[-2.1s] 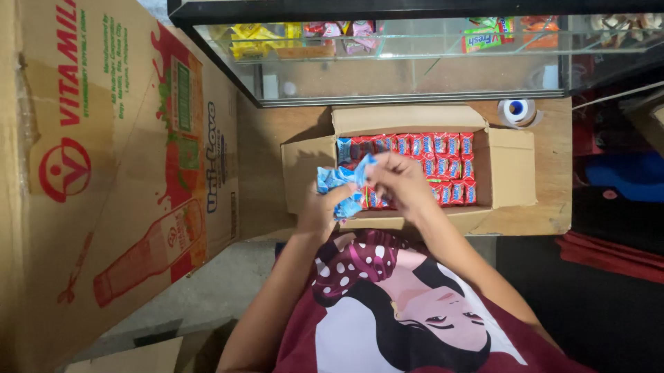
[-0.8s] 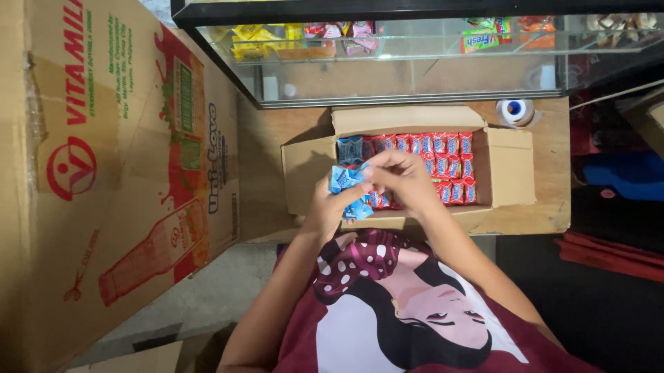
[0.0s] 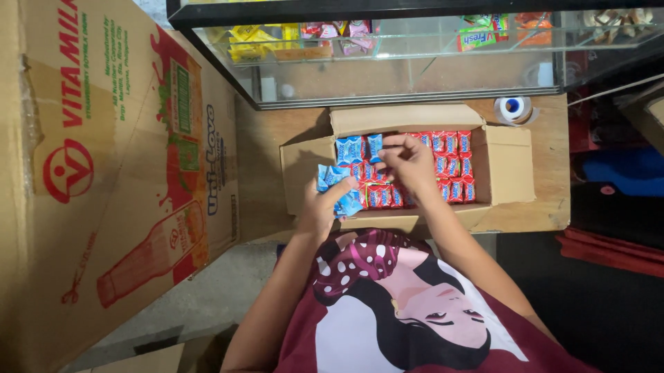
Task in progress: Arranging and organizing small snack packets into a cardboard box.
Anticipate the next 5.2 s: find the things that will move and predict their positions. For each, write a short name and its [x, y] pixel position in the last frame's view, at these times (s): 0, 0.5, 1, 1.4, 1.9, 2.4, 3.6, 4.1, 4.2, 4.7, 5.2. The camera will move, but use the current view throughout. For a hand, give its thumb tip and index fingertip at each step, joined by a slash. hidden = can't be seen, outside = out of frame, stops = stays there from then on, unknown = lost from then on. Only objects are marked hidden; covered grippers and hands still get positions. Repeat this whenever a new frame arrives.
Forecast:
bunch of blue candy packets: [338, 189] [341, 191] [354, 192] [351, 195] [351, 187] [346, 190] [365, 189] [363, 187] [363, 186] [365, 183] [366, 180]
blue candy packet: [375, 147] [364, 146] stops
blue candy packet: hidden hidden [362, 172] [378, 172] [377, 167] [378, 144] [372, 139] stops
blue candy packet: hidden hidden hidden hidden hidden hidden [387, 162] [390, 142] [386, 142] [382, 138] [382, 138]
left hand: [349, 180]/[348, 176] [354, 185]/[352, 179] [367, 188]/[371, 180] [364, 186]/[366, 185] [360, 176]/[362, 173] [354, 176]/[357, 176] [375, 173]/[376, 170] [367, 168]/[368, 166] [367, 168]/[367, 166] [369, 163]/[366, 162] [371, 157]/[374, 161]
right hand: [383, 153]/[385, 141] [371, 151]/[373, 145] [375, 173]/[370, 169] [391, 174]/[395, 168] [374, 178]/[375, 167] [381, 150]/[382, 147] [394, 163]/[393, 156] [389, 143]/[391, 140] [387, 145]/[389, 142] [390, 140]/[393, 140] [405, 158]/[403, 153]

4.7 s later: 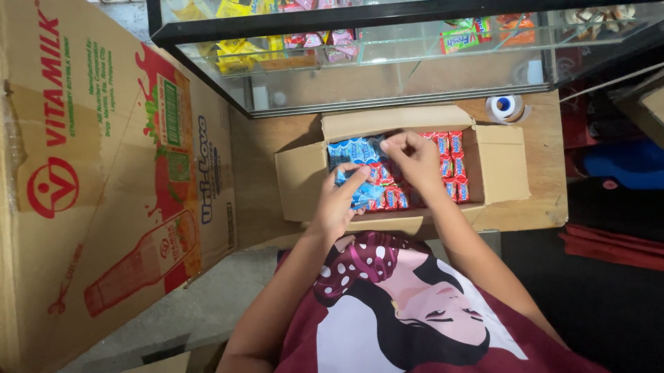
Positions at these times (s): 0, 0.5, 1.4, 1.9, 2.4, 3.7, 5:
bunch of blue candy packets: [361, 191] [363, 187] [363, 185] [366, 186] [367, 182] [367, 184] [374, 163]
blue candy packet: hidden [390, 163] [396, 149] [388, 145] [389, 136] stops
blue candy packet: hidden hidden hidden hidden [380, 178] [390, 169] [399, 136]
left hand: [364, 170]/[362, 170] [366, 165]/[369, 168] [371, 174]/[371, 166] [367, 183]/[372, 162] [372, 178]/[376, 160] [386, 175]/[385, 175] [379, 166]/[386, 143]
right hand: [385, 146]/[388, 145] [399, 163]/[397, 159] [401, 148]/[403, 143] [394, 142]/[398, 136] [392, 172]/[392, 172] [402, 166]/[402, 160] [405, 140]/[404, 141]

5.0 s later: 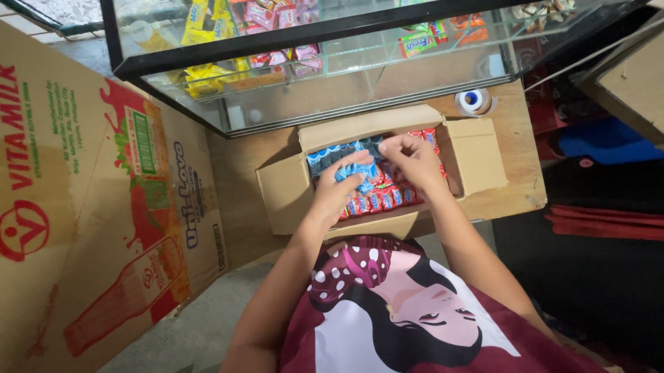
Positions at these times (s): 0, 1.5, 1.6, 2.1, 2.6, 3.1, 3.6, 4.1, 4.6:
bunch of blue candy packets: [356, 174] [358, 175] [358, 175] [345, 183] [352, 176] [352, 180] [356, 174] [365, 169] [374, 163]
blue candy packet: hidden hidden hidden [374, 166] [381, 173] [394, 152] [398, 144] [402, 140] [402, 140]
blue candy packet: hidden hidden hidden hidden hidden hidden hidden [386, 169] [404, 153]
left hand: [361, 176]/[366, 153] [361, 178]/[366, 156] [364, 175]/[366, 153] [352, 168]/[353, 154] [371, 169]/[369, 171] [363, 170]/[366, 160] [369, 179]/[369, 157] [378, 170]/[378, 150] [386, 161]/[385, 149]
right hand: [383, 148]/[383, 149] [395, 152]/[401, 151] [396, 149]/[399, 147] [386, 175]/[387, 157] [392, 167]/[383, 169] [402, 160]/[400, 154] [404, 150]/[407, 145] [391, 164]/[389, 159] [413, 160]/[413, 152]

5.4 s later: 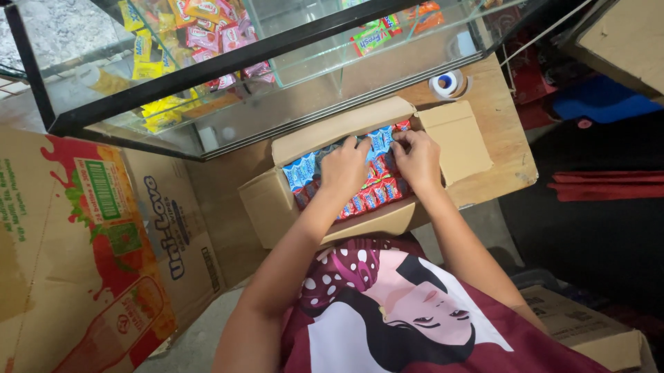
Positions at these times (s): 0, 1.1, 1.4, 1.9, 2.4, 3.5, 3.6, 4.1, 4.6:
bunch of blue candy packets: hidden [354, 176] [352, 181] hidden hidden [365, 170] [367, 168] hidden hidden
blue candy packet: hidden [375, 167] [374, 164] [378, 155] [385, 145] [391, 130] [407, 135] stops
left hand: [364, 162]/[368, 141] [370, 169]/[373, 163] [362, 157]/[365, 161] [365, 159]/[367, 157] [375, 166]/[378, 163] [367, 172]/[363, 147] [371, 169]/[366, 146] [392, 147]/[395, 147] [406, 131]/[403, 143]
right hand: [394, 143]/[397, 137] [385, 173]/[377, 152] [382, 171]/[377, 162] [388, 163]/[387, 152] [390, 153]/[393, 143] [390, 134]/[391, 132] [381, 149]/[380, 150] [403, 155]/[400, 160] [431, 163]/[427, 159]

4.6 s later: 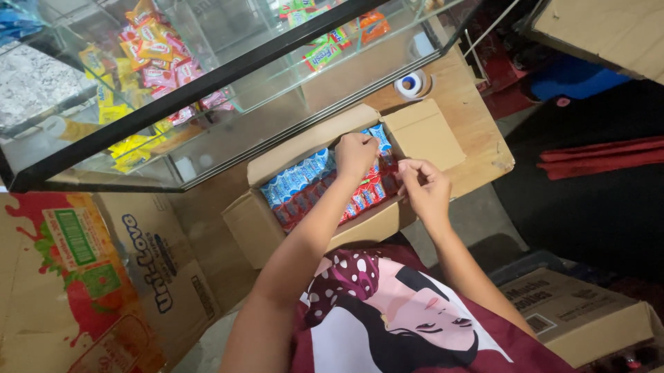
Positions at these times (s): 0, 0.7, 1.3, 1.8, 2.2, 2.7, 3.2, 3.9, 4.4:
blue candy packet: hidden [357, 166] [308, 208] [294, 223] [291, 222] [223, 283] stops
left hand: [377, 139]/[376, 151] [357, 136]/[370, 135] [291, 176]/[319, 167] [242, 219]/[251, 206] [249, 219]/[255, 209] [228, 214]/[237, 205] [203, 206]/[217, 192] [168, 192]/[181, 173] [180, 199]/[192, 182]
right hand: [404, 167]/[401, 164] [401, 167]/[398, 165] [315, 210]/[318, 205] [302, 223]/[301, 213] [297, 223]/[302, 219] [220, 168]/[219, 167] outside outside outside

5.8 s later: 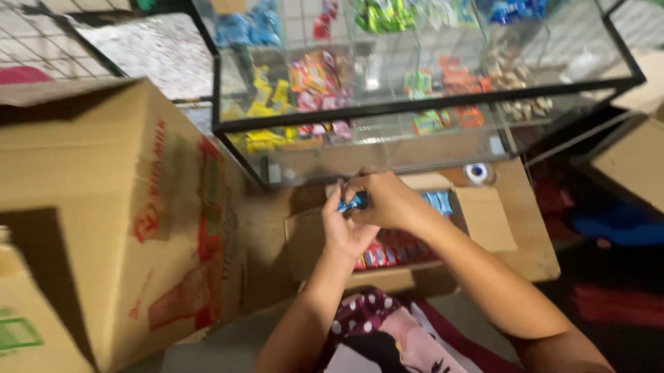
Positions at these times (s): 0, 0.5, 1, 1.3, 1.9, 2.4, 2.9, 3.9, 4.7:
bunch of blue candy packets: [352, 204] [376, 213] [380, 229] [381, 235] [376, 239] [352, 234] [317, 246] [360, 258] [339, 249]
blue candy packet: hidden hidden [388, 212] [399, 213] [392, 221] [386, 218] [361, 238] hidden hidden
left hand: [338, 181]/[361, 175] [365, 195]/[380, 189] [374, 208]/[382, 198] [377, 213]/[384, 208] [378, 218]/[377, 217] [343, 214]/[353, 213] [305, 235]/[316, 224] [356, 237]/[372, 224] [330, 227]/[342, 224]
right hand: [355, 217]/[349, 197] [388, 221]/[378, 194] [390, 218]/[390, 208] [405, 208]/[397, 207] [406, 222]/[397, 213] [392, 221]/[389, 215] [366, 240]/[368, 231] [384, 229]/[382, 229] [380, 228]/[381, 222]

